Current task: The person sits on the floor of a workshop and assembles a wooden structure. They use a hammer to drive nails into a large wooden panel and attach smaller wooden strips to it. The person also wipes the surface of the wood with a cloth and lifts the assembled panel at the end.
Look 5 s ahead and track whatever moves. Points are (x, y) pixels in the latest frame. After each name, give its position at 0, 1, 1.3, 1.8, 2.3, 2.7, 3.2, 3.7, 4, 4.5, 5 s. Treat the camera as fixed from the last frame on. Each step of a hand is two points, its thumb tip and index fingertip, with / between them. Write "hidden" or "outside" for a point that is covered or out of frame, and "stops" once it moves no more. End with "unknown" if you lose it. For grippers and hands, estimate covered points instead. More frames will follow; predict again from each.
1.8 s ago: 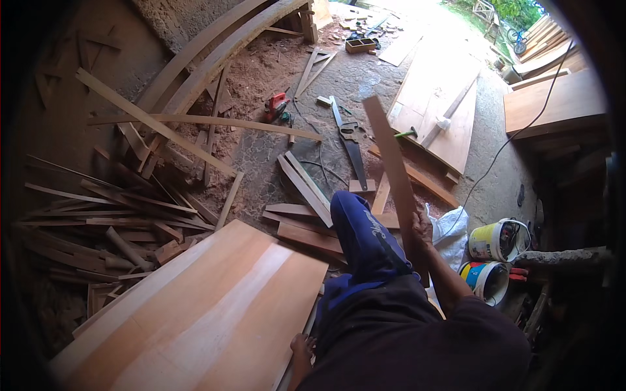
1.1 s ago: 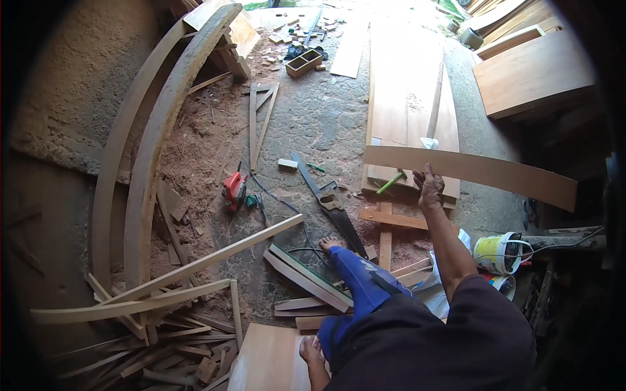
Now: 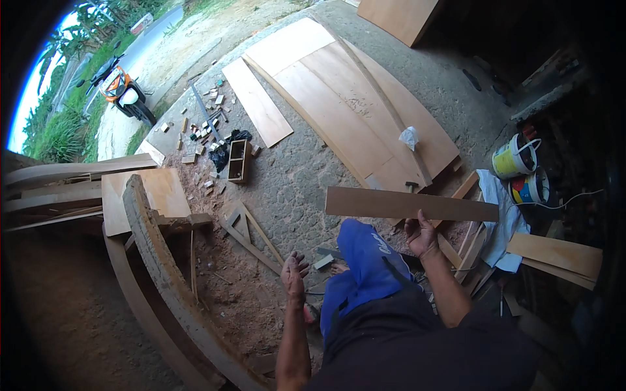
thin plywood strip: (411, 205) (424, 159) (395, 228) (392, 225) (394, 213) (395, 214) (393, 212) (399, 217) (402, 222) (400, 219) (404, 225)
left hand: (291, 258)/(292, 251) (314, 168)/(312, 167) (344, 185)/(354, 181) (337, 210)/(347, 219) (369, 200)/(383, 199) (371, 195)/(383, 196) (379, 207)/(392, 203) (380, 202)/(392, 202) stops
right hand: (420, 210)/(414, 209) (418, 187)/(440, 175) (391, 237)/(402, 224) (393, 241)/(404, 226) (392, 226)/(398, 212) (390, 223)/(395, 212) (390, 223)/(394, 213) (390, 237)/(398, 236) (375, 258)/(380, 259) (401, 226)/(405, 224) (354, 268)/(356, 269)

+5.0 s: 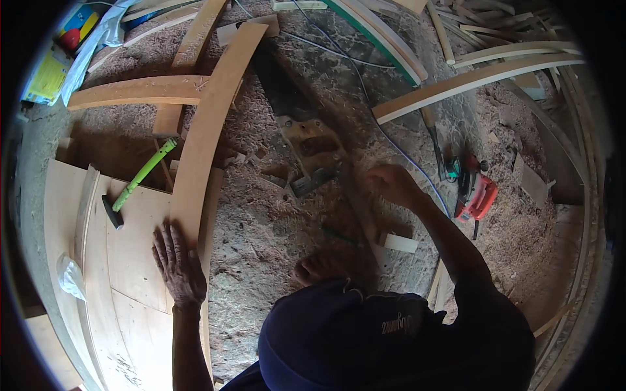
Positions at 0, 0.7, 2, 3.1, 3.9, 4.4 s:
thin plywood strip: (201, 147) (193, 201) (193, 201) (200, 203) (204, 192) (209, 188)
green pencil: (338, 234) (268, 229) (119, 157) (230, 298) (228, 294) (238, 241)
left hand: (192, 250)/(171, 225) (193, 244)/(179, 214) (197, 243)/(184, 213) (205, 258)/(189, 223) stops
right hand: (370, 182)/(366, 177) (270, 238)/(266, 234) (109, 176)/(119, 169) (239, 291)/(231, 292) (228, 297)/(217, 294) (244, 243)/(240, 241)

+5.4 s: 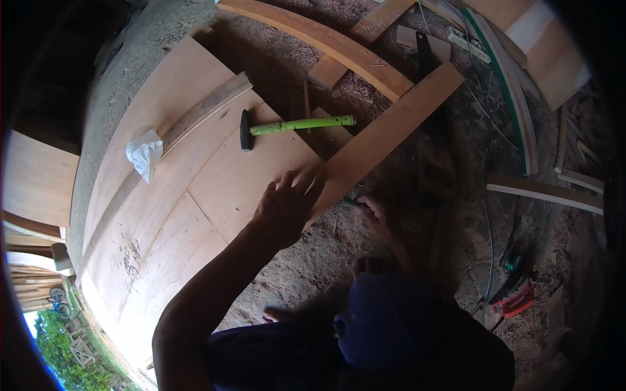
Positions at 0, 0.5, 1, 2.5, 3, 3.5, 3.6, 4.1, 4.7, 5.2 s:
thin plywood strip: (347, 168) (349, 167) (346, 167) (355, 162) (314, 141) (260, 113) (249, 115) (281, 123) (303, 143) (287, 137)
green-handled hammer: (295, 124) (295, 124) (295, 124) (295, 124) (295, 124) (308, 159) (331, 208) (338, 257) stops
green pencil: (352, 202) (396, 176) (363, 183) (374, 198) (370, 219) stops
hand saw: (433, 132) (433, 132) (433, 132) (433, 132) (433, 132) (433, 132) (433, 132) (433, 132) (446, 136) (531, 193)
left hand: (306, 214)/(318, 178) (307, 214)/(318, 178) (306, 213)/(317, 177) (325, 217)/(325, 176) (260, 188)/(269, 168) (222, 170)/(228, 154) (206, 176)/(215, 154) (239, 159)/(242, 147) (245, 182)/(242, 140) (218, 192)/(213, 145)
right hand: (358, 209)/(356, 206) (391, 183)/(388, 179) (358, 184)/(352, 173) (378, 199)/(367, 193) (345, 179)/(335, 166) (348, 165)/(341, 154) (356, 213)/(347, 200) (370, 240)/(366, 221) (431, 192)/(422, 166) (496, 219)/(504, 205)

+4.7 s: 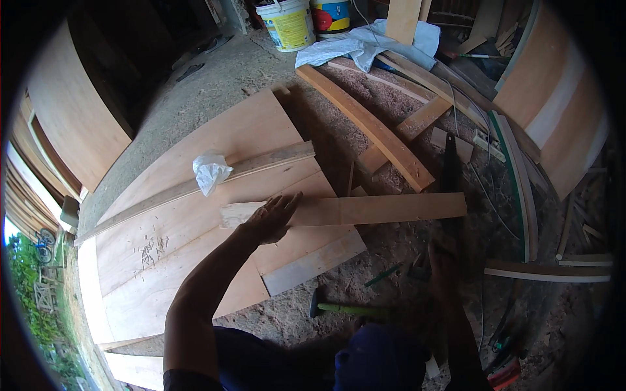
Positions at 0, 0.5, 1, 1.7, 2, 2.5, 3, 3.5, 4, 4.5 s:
thin plywood strip: (342, 210) (332, 201) (348, 182) (347, 175) (349, 178) (353, 178) (353, 179) stops
hand saw: (450, 220) (504, 254) (466, 209) (325, 139) (333, 118) (338, 102) (336, 107) (329, 107) (348, 146) (357, 168)
left hand: (288, 227)/(298, 193) (265, 226)/(276, 188) (318, 211)/(323, 182) (330, 180)/(322, 169) (331, 174)/(323, 171) (333, 174)/(324, 171) (332, 176)/(323, 171) (331, 180)/(324, 173) stops
right hand: (435, 272)/(431, 249) (485, 291)/(493, 279) (461, 292)/(474, 268) (395, 272)/(395, 261) (395, 277)/(404, 253) (395, 272)/(400, 253) (392, 269)/(396, 252) (396, 280)/(402, 256) (404, 306)/(412, 285) (412, 318)/(417, 297)

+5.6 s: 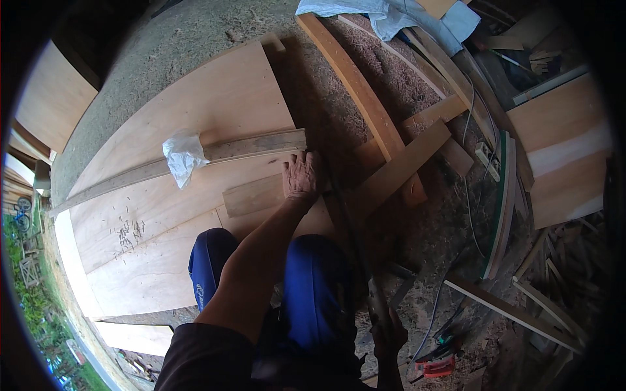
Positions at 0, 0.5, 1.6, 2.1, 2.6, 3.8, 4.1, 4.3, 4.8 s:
thin plywood strip: (274, 191) (283, 179) (308, 191) (303, 185) (312, 176) (310, 172) (313, 173) (314, 172) (309, 173)
hand saw: (360, 252) (384, 244) (379, 240) (382, 239) (375, 254) (349, 200) (347, 207) (347, 204) (341, 199)
long wooden batten: (163, 167) (163, 167) (163, 167) (147, 157) stops
left hand: (323, 169)/(314, 158) (317, 170)/(324, 152) (309, 163)/(313, 142) (277, 139)/(281, 118) (310, 163)/(300, 140) (293, 132)/(298, 117) (295, 134)/(297, 117) (292, 132)/(292, 112) (293, 128)/(295, 114)
right hand: (374, 324)/(385, 310) (389, 322)/(400, 306) (378, 320)/(398, 306) (385, 321)/(402, 305) (379, 318)/(394, 300) (366, 276)/(382, 250) (362, 279)/(374, 258) (362, 282)/(375, 260) (358, 271)/(375, 247)

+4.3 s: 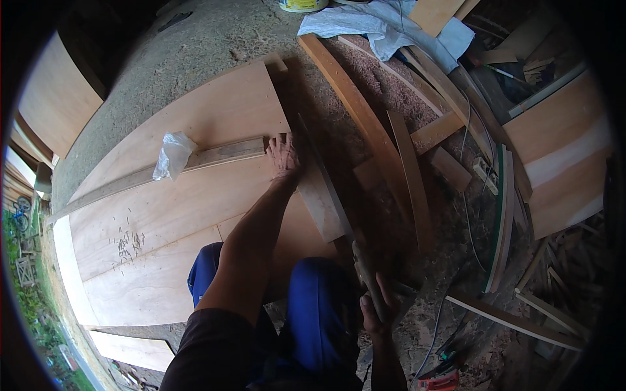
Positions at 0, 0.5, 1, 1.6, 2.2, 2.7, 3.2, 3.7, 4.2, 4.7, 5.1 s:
hand saw: (346, 223) (340, 218) (337, 216) (343, 228) (337, 224) (334, 213) (336, 210) (332, 197) (330, 195) (338, 213) (341, 212)
left hand: (291, 153)/(291, 133) (293, 149)/(294, 135) (295, 150)/(294, 138) (296, 153)/(296, 139) (298, 151)/(296, 140) (300, 150)/(297, 140) (300, 151)/(297, 138) (300, 150)/(296, 136) (297, 149)/(295, 137) (296, 146)/(296, 133) (313, 185)/(302, 158)
right hand: (362, 299)/(375, 278) (358, 289)/(374, 264) (357, 287)/(370, 262) (360, 301)/(373, 279) (360, 298)/(371, 277) (354, 282)/(363, 261) (352, 274)/(363, 252) (351, 261)/(364, 238) (351, 255)/(363, 231) (352, 268)/(364, 245) (353, 269)/(368, 244)

